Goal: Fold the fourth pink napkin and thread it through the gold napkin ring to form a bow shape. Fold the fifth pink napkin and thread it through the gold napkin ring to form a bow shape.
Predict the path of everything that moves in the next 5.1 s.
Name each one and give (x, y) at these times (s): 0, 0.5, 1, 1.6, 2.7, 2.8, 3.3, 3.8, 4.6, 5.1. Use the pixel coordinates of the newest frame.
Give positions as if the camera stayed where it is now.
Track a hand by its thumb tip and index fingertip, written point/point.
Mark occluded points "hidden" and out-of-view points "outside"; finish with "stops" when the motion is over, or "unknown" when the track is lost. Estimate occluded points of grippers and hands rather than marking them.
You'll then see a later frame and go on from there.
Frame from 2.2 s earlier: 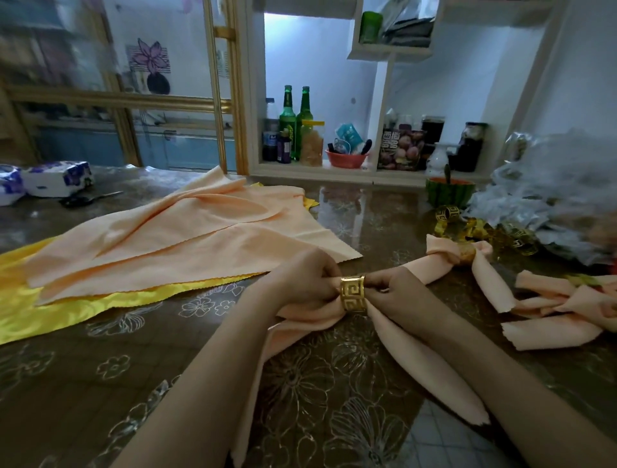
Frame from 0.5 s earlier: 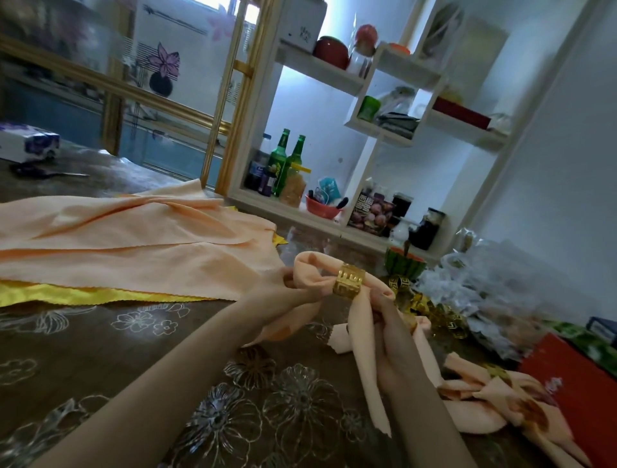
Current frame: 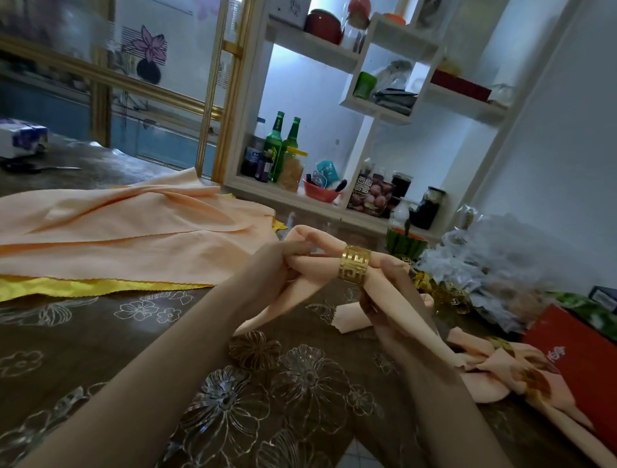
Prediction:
pink napkin bow: (359, 275) (334, 275) (348, 293) (351, 289) (350, 285) (353, 285) (372, 294) (481, 355) (526, 417) (582, 451)
gold napkin ring: (354, 264) (340, 270) (332, 282) (338, 287) (338, 279) (340, 278) (355, 291) (496, 360) (548, 418) (599, 452)
left hand: (312, 246)/(322, 252) (357, 265)/(348, 270) (333, 286)/(331, 272) (340, 291)/(332, 293) (332, 262)/(329, 276) (335, 264)/(333, 275) (347, 278)/(341, 294) (430, 348)/(446, 354) outside/(503, 429) (330, 379)/(321, 330)

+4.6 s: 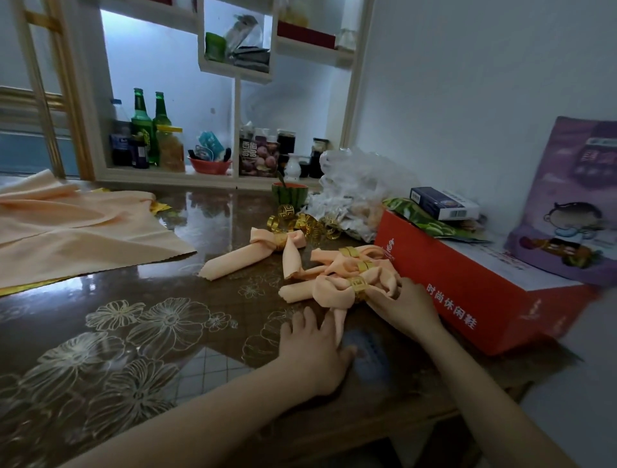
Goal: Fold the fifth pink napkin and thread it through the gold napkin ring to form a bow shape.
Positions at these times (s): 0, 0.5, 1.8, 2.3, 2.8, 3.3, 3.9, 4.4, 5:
pink cloth napkin: (87, 243) (87, 243) (22, 252) outside outside outside outside outside outside
left hand: (356, 343)/(330, 305) (179, 313)/(174, 281) outside outside outside outside outside outside outside
right hand: (364, 286)/(390, 278) (248, 281)/(242, 266) outside/(9, 261) outside (15, 417)/(5, 435) (116, 297)/(136, 303) (121, 270)/(146, 274) (36, 351)/(33, 367) (17, 315)/(45, 282)

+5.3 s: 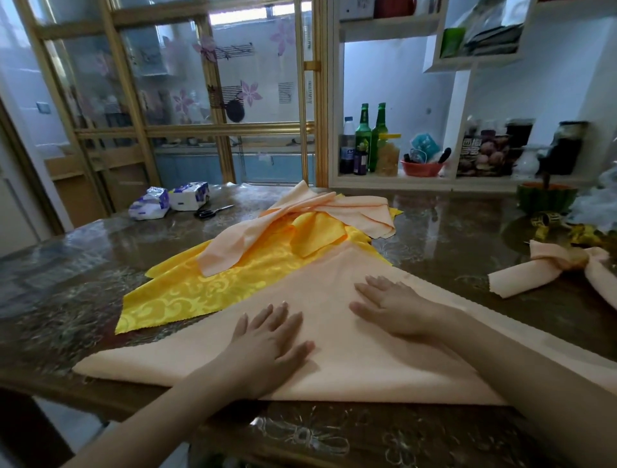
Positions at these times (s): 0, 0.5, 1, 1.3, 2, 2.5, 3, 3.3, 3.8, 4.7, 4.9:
pink cloth napkin: (337, 333) (335, 326) (350, 317) (370, 321) (356, 321) (352, 320) (346, 329) (358, 329) (361, 336) (351, 344) (354, 351)
left hand: (321, 341)/(303, 304) (314, 332)/(301, 292) (372, 354)/(370, 303) (409, 373)/(373, 307) (342, 347)/(333, 307) (158, 384)/(144, 339) (302, 278)/(297, 256) (323, 276)/(317, 256) (328, 263)/(323, 261) (315, 256)/(325, 252) (315, 257)/(327, 257)
right hand: (351, 304)/(354, 280) (347, 295)/(351, 271) (372, 349)/(362, 315) (420, 356)/(411, 317) (360, 342)/(345, 313) (344, 356)/(333, 324) (378, 279)/(395, 253) (376, 274)/(391, 271) (385, 262)/(388, 269) (372, 259)/(366, 253) (378, 263)/(365, 264)

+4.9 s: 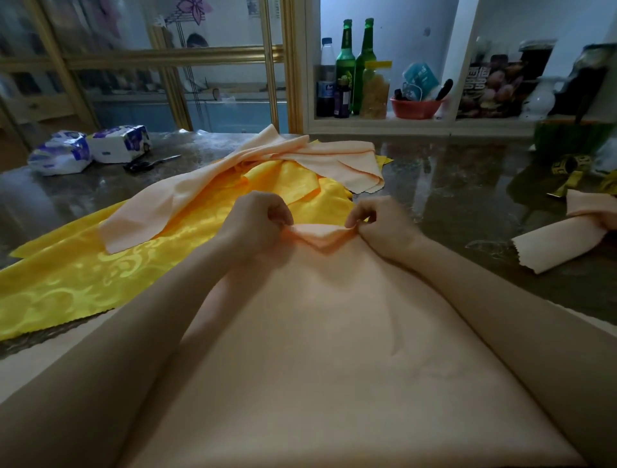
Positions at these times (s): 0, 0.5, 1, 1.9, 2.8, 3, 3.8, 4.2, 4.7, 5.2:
pink cloth napkin: (328, 347) (325, 351) (325, 354) (324, 352) (322, 355) (325, 354) (325, 358) (328, 360) (325, 360) (325, 365)
left hand: (274, 220)/(290, 220) (294, 225)/(297, 219) (306, 224)/(296, 224) (307, 233)/(304, 231) (300, 245)/(302, 243) (310, 243)/(306, 242) (317, 253)/(316, 251) (310, 269)/(315, 258) (314, 275)/(319, 257) (311, 281)/(311, 276)
right hand: (362, 226)/(344, 228) (332, 237)/(332, 213) (341, 233)/(329, 231) (333, 239)/(331, 234) (326, 247)/(324, 242) (328, 250)/(325, 243) (330, 260)/(326, 252) (321, 271)/(331, 269) (322, 272)/(321, 265) (327, 288)/(328, 277)

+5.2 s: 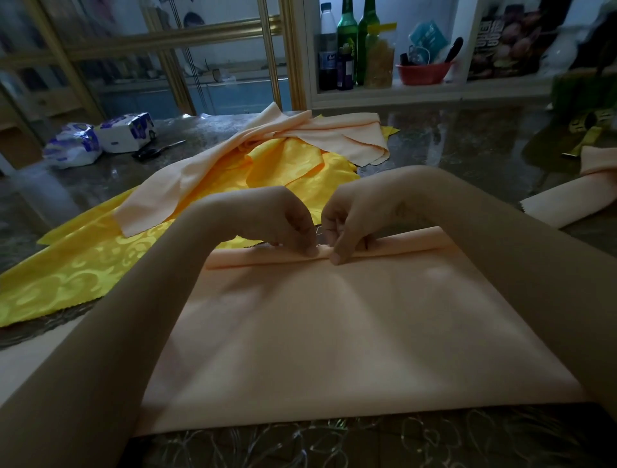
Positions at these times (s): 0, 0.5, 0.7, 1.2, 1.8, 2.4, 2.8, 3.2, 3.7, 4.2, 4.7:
pink cloth napkin: (333, 330) (334, 323) (331, 318) (340, 326) (352, 329) (353, 332) (346, 327) (338, 332) (340, 350) (349, 338) (351, 363)
left hand: (317, 253)/(316, 247) (321, 261)/(318, 246) (319, 254)/(320, 240) (326, 257)/(324, 257) (333, 265)/(330, 256) (333, 274)/(334, 242) (328, 274)/(324, 245) (299, 280)/(315, 281) (323, 285)/(294, 334) (312, 287)/(312, 264) (324, 328)/(323, 317)
right hand: (332, 258)/(333, 247) (326, 252)/(346, 237) (324, 252)/(356, 246) (358, 261)/(350, 265) (368, 261)/(354, 260) (348, 270)/(337, 240) (348, 272)/(338, 246) (343, 274)/(346, 265) (344, 292)/(357, 310) (369, 301)/(364, 299) (391, 323)/(371, 317)

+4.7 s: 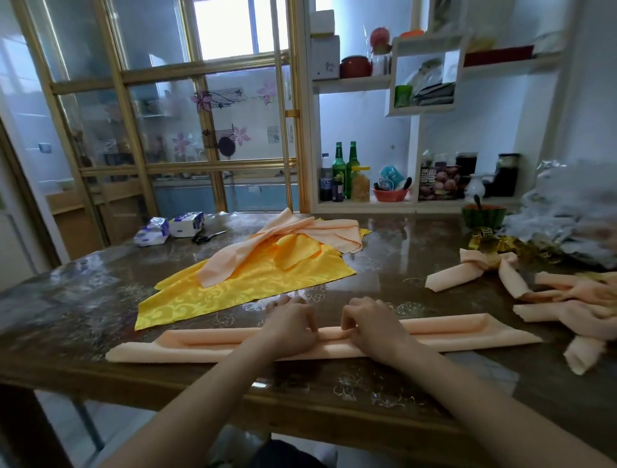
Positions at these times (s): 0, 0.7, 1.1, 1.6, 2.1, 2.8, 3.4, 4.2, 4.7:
pink cloth napkin: (330, 342) (335, 348) (348, 354) (352, 356) (391, 360) (361, 365) (338, 363) (329, 327) (333, 284)
left hand: (318, 323)/(318, 322) (322, 334)/(323, 325) (313, 378)/(325, 361) (343, 346)/(335, 337) (383, 344)/(364, 313) (397, 329)/(383, 357) (367, 341)/(368, 345) (298, 324)/(291, 327) (314, 286)/(308, 287)
right hand: (347, 319)/(339, 319) (360, 349)/(352, 340) (351, 338)/(361, 348) (360, 344)/(356, 322) (403, 387)/(399, 337) (411, 363)/(422, 368) (362, 344)/(359, 338) (360, 324)/(364, 317) (351, 307)/(341, 304)

